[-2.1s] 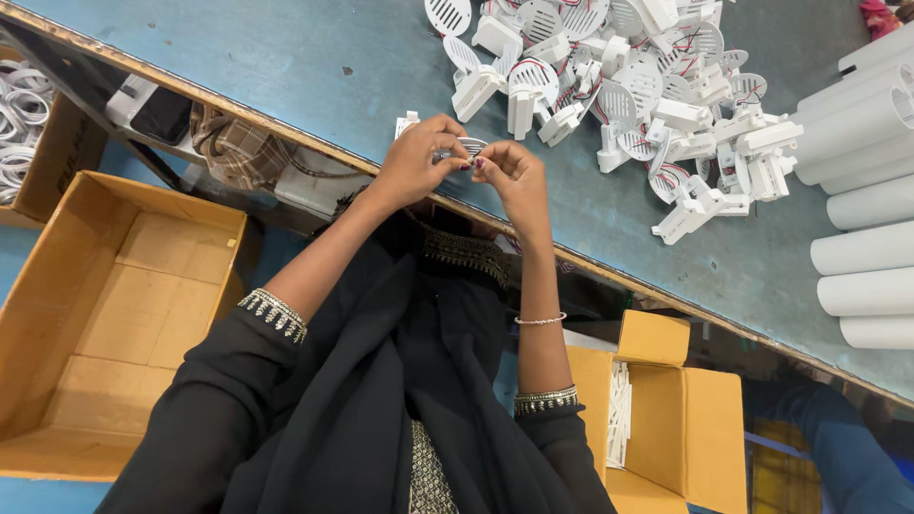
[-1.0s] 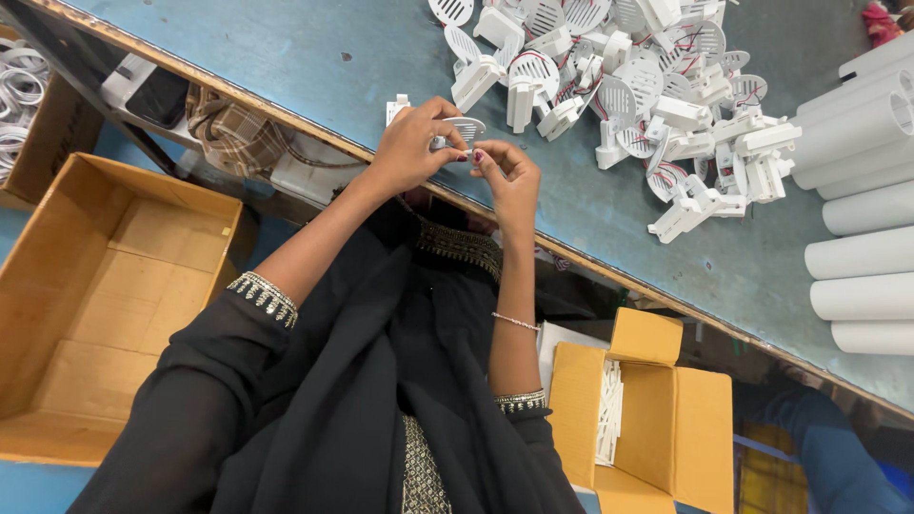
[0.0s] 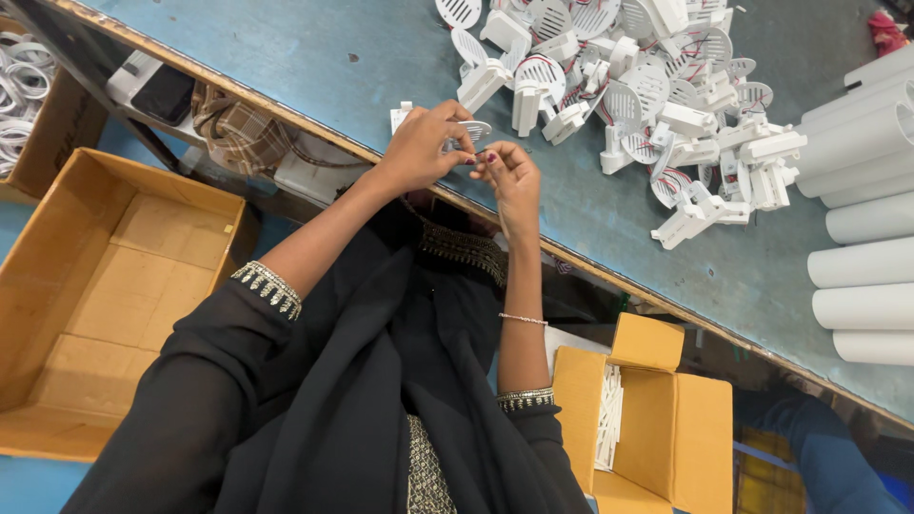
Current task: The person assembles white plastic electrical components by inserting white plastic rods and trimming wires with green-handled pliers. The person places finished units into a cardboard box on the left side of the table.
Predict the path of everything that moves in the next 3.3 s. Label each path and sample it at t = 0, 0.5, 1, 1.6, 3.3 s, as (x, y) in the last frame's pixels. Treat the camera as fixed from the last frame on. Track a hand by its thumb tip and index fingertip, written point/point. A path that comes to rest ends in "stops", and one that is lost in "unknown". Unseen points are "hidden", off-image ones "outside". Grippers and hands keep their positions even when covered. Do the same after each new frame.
white plastic component with slotted disc: (446, 130) (464, 137) (481, 145) (464, 148) (479, 155)
left hand: (469, 163)/(466, 153) (490, 168)/(489, 150) (497, 167)/(494, 156) (501, 167)/(508, 146) (498, 178)/(498, 171)
right hand: (488, 152)/(483, 150) (496, 157)/(498, 153) (509, 161)/(510, 158) (503, 158)/(505, 158) (519, 178)/(515, 177)

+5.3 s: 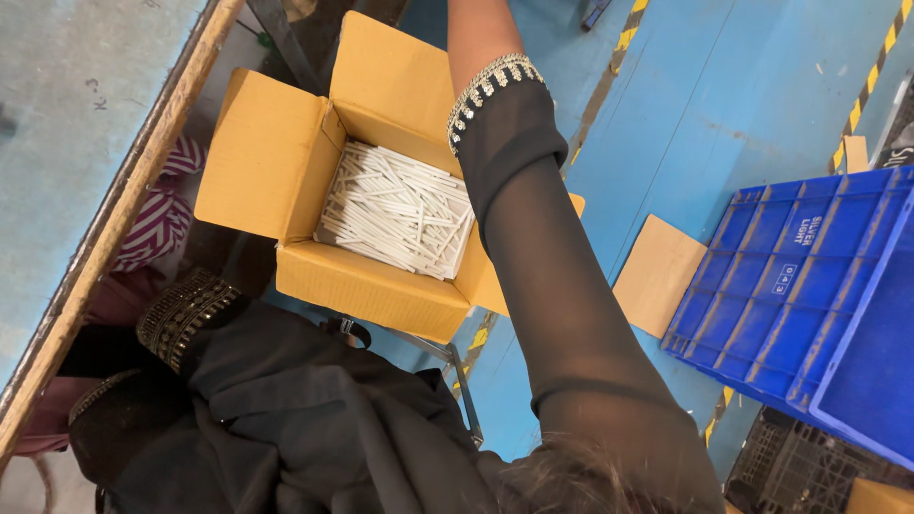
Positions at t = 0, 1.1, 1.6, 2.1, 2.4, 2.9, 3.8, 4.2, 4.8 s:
green-handled pliers: hidden hidden hidden outside outside (233, 301) outside outside outside

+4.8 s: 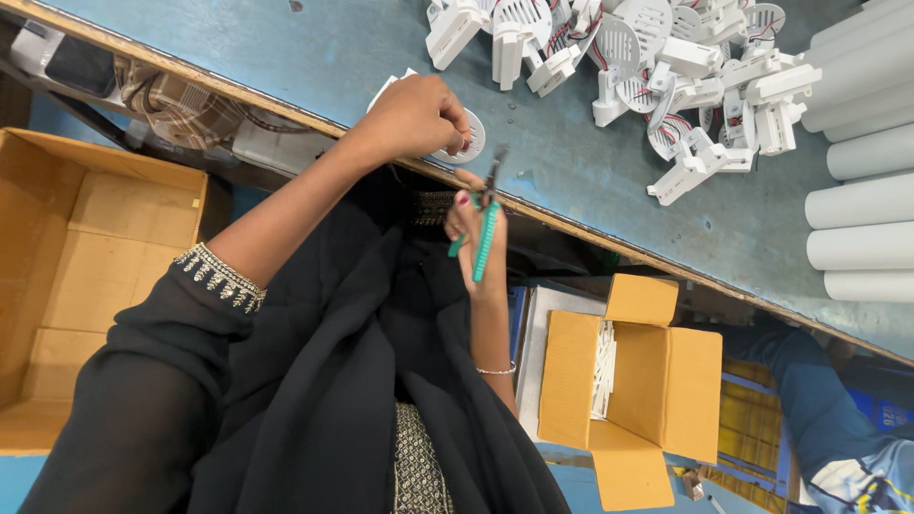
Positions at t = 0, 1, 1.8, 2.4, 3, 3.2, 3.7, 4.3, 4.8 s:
white plastic component with slotted disc: (443, 123) (430, 118) (434, 113) (441, 119) (442, 141) (439, 144) (437, 137) (432, 142) (442, 153)
green-handled pliers: (484, 211) (610, 183) (529, 179) (538, 166) (484, 242) (483, 231) (480, 230) (479, 228) (497, 222)
left hand: (451, 146)/(460, 141) (439, 157)/(436, 153) (461, 156)/(452, 147) (458, 154)/(461, 152) (459, 165)/(466, 158) (460, 170)/(467, 160) stops
right hand: (461, 195)/(457, 173) (550, 142)/(544, 145) (478, 152)/(477, 148) (486, 157)/(483, 156) (476, 236)/(457, 207) (473, 241)/(454, 197) (470, 242)/(458, 188) (503, 229)/(461, 205) (493, 220)/(472, 194)

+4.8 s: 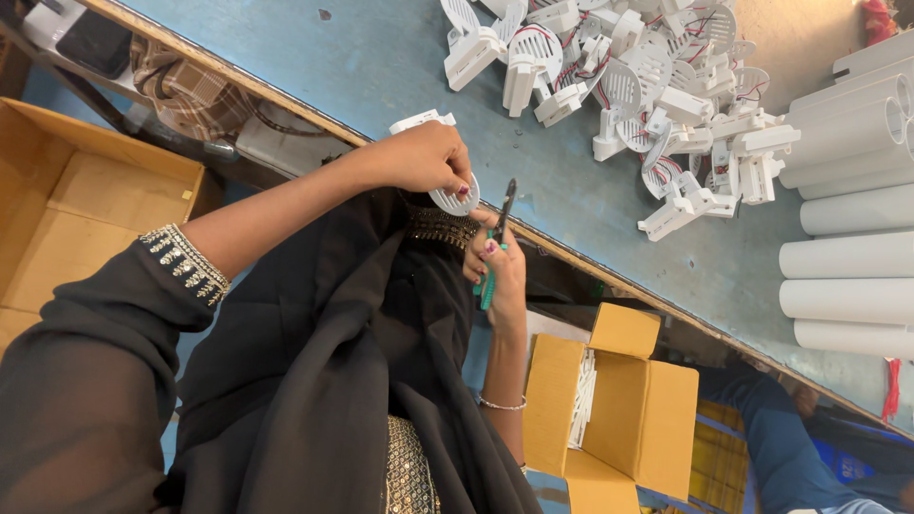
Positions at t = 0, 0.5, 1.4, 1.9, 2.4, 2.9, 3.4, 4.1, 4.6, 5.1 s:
white plastic component with slotted disc: (468, 43) (468, 43) (468, 43) (468, 43) (474, 52) (444, 133) (453, 128) (489, 114) (471, 106) (442, 93)
green-handled pliers: (496, 243) (507, 223) (556, 267) (610, 247) (619, 236) stops
left hand: (458, 192)/(466, 186) (466, 176)/(477, 171) unknown
right hand: (491, 240)/(472, 214) (474, 213)/(488, 198) (530, 260)/(541, 252) (598, 235)/(620, 233) (553, 220)/(559, 208) (510, 136)/(490, 114) (456, 173)/(446, 165) (495, 146)/(495, 139) (492, 110)/(494, 105) (647, 297)/(649, 291)

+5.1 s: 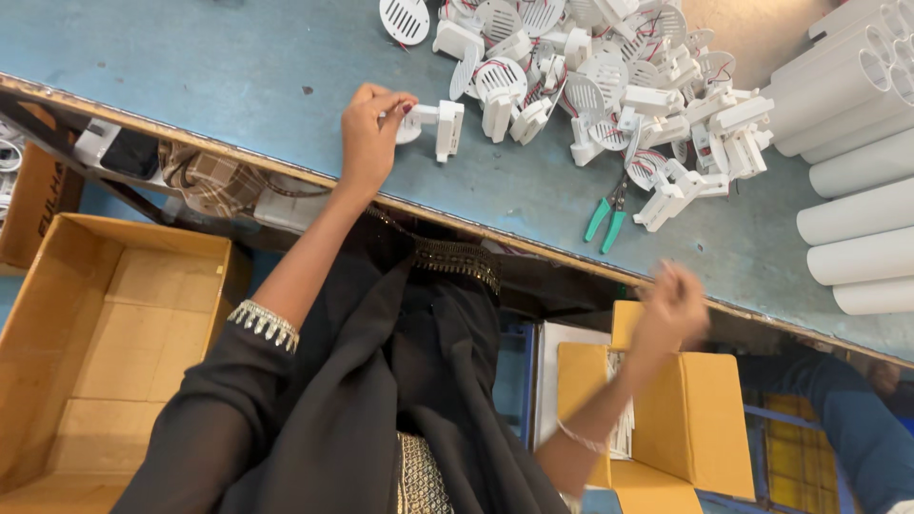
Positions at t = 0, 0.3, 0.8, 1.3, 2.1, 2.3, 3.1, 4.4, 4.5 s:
white plastic component with slotted disc: (430, 126) (435, 126) (422, 117) (460, 200) (457, 142) (458, 152) (451, 143) stops
thin white plastic rod: hidden hidden hidden hidden (578, 198) (572, 164) (575, 132) (558, 131) (549, 133)
left hand: (403, 105)/(412, 99) (401, 106)/(412, 106) (439, 62)/(447, 68) (482, 151)/(483, 160) (498, 161)/(519, 153) (500, 154)/(512, 146) (503, 154)/(510, 151) (495, 148)/(529, 96) (496, 148)/(530, 96)
right hand: (663, 271)/(664, 265) (632, 405)/(637, 404) (596, 401)/(601, 396) (615, 398)/(620, 397) (580, 194)/(572, 191) (545, 164)/(555, 153) (535, 135)/(537, 132) (522, 137)/(521, 140) (516, 137)/(516, 140)

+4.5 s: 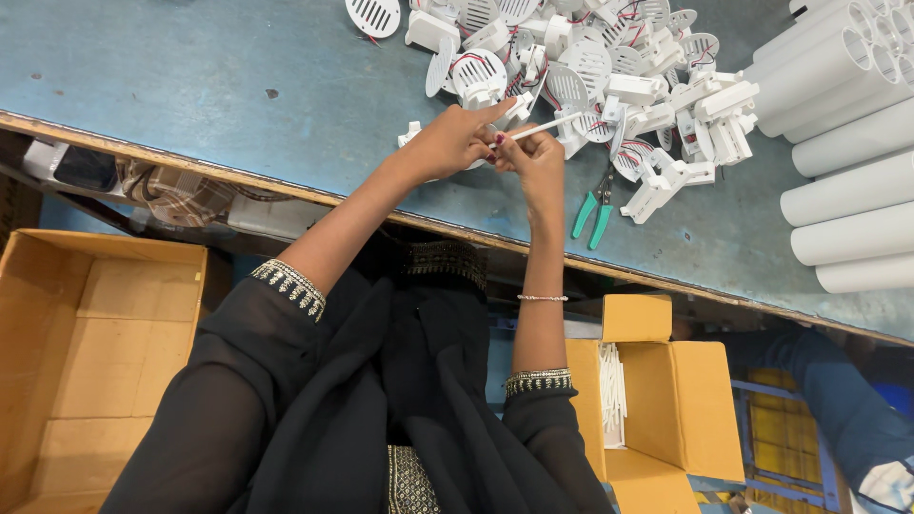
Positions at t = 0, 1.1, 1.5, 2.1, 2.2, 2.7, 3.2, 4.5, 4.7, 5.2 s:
thin white plastic rod: (537, 130) (510, 143) (503, 137) (495, 147) (494, 144) (480, 148) (467, 148) stops
left hand: (484, 148)/(516, 94) (476, 118)/(463, 120) (459, 129)/(462, 129) (453, 125)/(456, 125) stops
right hand: (503, 136)/(503, 139) (477, 144)/(471, 143) (477, 147)/(474, 139) (482, 148)/(475, 139) (481, 143)/(475, 139) (485, 147)/(479, 139) (476, 147)/(472, 141) (468, 155)/(459, 143) (465, 147)/(460, 148) (460, 142)/(461, 144)

